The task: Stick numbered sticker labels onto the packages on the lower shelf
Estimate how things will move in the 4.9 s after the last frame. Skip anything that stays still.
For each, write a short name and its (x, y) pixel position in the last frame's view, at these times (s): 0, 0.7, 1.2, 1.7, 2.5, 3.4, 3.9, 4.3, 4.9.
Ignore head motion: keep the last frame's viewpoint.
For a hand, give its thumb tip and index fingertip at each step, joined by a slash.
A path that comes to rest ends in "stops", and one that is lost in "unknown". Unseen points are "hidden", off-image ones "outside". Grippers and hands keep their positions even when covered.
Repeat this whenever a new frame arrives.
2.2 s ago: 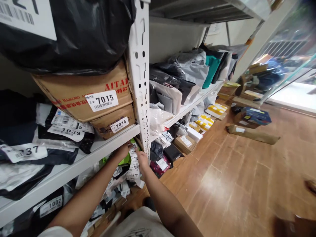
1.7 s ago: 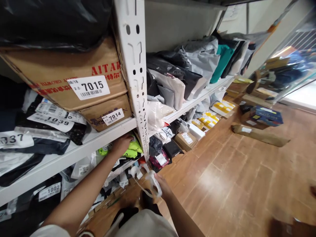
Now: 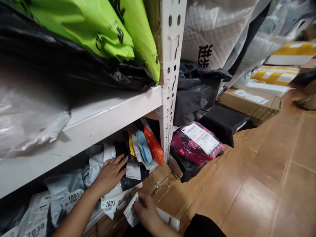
strip of numbered sticker labels: (132, 211) (138, 203) (140, 198) (140, 198) (137, 198) (142, 202) (131, 208) (119, 215) (120, 211)
white package with blue mark: (109, 158) (109, 157) (109, 157) (109, 156) (109, 156) (109, 159) (109, 170) (108, 167) (108, 167)
small black package: (132, 171) (132, 172) (130, 166) (130, 167) (130, 166) (131, 171) (122, 173) stops
sticker numbered 1007: hidden (135, 187) (137, 176) (138, 176) (134, 177) (150, 184) (127, 190) (114, 188) (115, 187)
sticker numbered 1008: hidden (137, 196) (139, 189) (139, 189) (136, 190) (146, 195) (130, 206) (114, 202) (115, 202)
left hand: (126, 168)/(129, 157) (129, 170)/(128, 154) (125, 167)/(128, 154) (125, 167)/(128, 153) (125, 168)/(130, 154) (131, 162)/(131, 164) (107, 185)/(114, 185) (115, 182)/(114, 184) (117, 181)/(117, 181)
right hand: (132, 202)/(132, 204) (138, 187)/(135, 184) (138, 175)/(137, 177) (139, 175)/(137, 179) (137, 176)/(136, 184) (154, 174)/(152, 174) (132, 187)/(131, 190) (118, 183)/(121, 194) (118, 186)/(118, 190)

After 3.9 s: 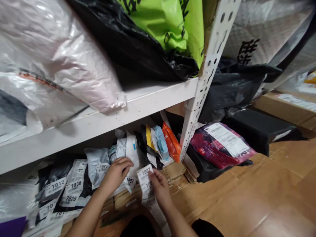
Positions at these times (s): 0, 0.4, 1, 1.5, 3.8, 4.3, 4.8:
strip of numbered sticker labels: (148, 188) (137, 192) (137, 189) (135, 199) hidden (159, 186) (149, 188)
white package with blue mark: (131, 153) (131, 149) (131, 149) (131, 149) (132, 146) stops
sticker numbered 1007: (145, 172) (135, 168) (134, 168) (136, 175) hidden (134, 167) (134, 167)
sticker numbered 1008: (148, 186) (134, 179) (134, 180) (135, 190) (149, 165) stops
left hand: (128, 165)/(133, 166) (135, 163)/(133, 166) (137, 164)/(135, 164) (135, 164)/(135, 165) (144, 159)/(142, 156) (144, 143)/(150, 142) (141, 148)/(150, 145)
right hand: (150, 171)/(148, 175) (137, 165)/(139, 176) (137, 168)/(135, 173) (139, 173)/(140, 184) unknown

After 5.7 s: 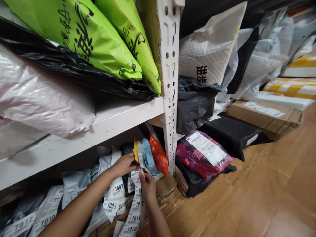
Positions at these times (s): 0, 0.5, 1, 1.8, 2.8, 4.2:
strip of numbered sticker labels: (137, 205) (142, 194) (155, 203) (138, 200) (140, 201) (143, 202)
small black package: (128, 179) (130, 181) (131, 179) hidden hidden (130, 186)
yellow package: (136, 151) (136, 151) (134, 154) (131, 155) (129, 154) (131, 154)
left hand: (138, 166)/(139, 163) (139, 163)/(142, 161) (133, 161)/(135, 153) (137, 177)/(139, 175) (137, 162)/(141, 165) (136, 166)/(140, 165)
right hand: (139, 172)/(139, 179) (144, 169)/(147, 181) (148, 190)/(150, 198) (136, 181)/(137, 188) (141, 176)/(139, 176) (140, 175)/(142, 181)

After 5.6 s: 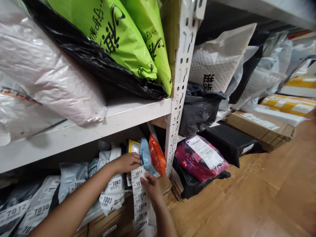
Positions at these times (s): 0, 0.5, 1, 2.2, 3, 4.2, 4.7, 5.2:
strip of numbered sticker labels: (140, 199) (142, 203) (141, 201) (144, 183) hidden (163, 184) (156, 179) hidden
light blue package: (146, 156) (146, 156) (146, 156) (145, 149) (146, 144) stops
orange package: (157, 155) (157, 155) (157, 155) (157, 155) (157, 155) (153, 158) stops
left hand: (139, 165)/(139, 171) (141, 169)/(140, 166) (141, 167)/(141, 165) (139, 157)/(146, 159) (149, 155)/(148, 153) (145, 161)/(147, 163) (145, 163)/(146, 166) (145, 164)/(145, 168)
right hand: (140, 178)/(141, 178) (144, 171)/(144, 180) (142, 172)/(147, 182) (148, 170)/(146, 167) unknown

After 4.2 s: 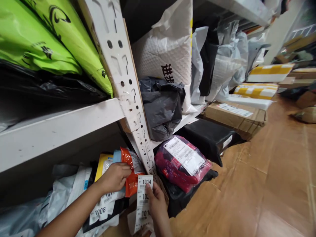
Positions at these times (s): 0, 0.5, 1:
strip of numbered sticker labels: (144, 204) (138, 197) hidden
left hand: (122, 177)/(124, 180) (121, 181)/(122, 185) (121, 182)/(121, 188)
right hand: (146, 183)/(143, 181) (141, 185)/(137, 190) unknown

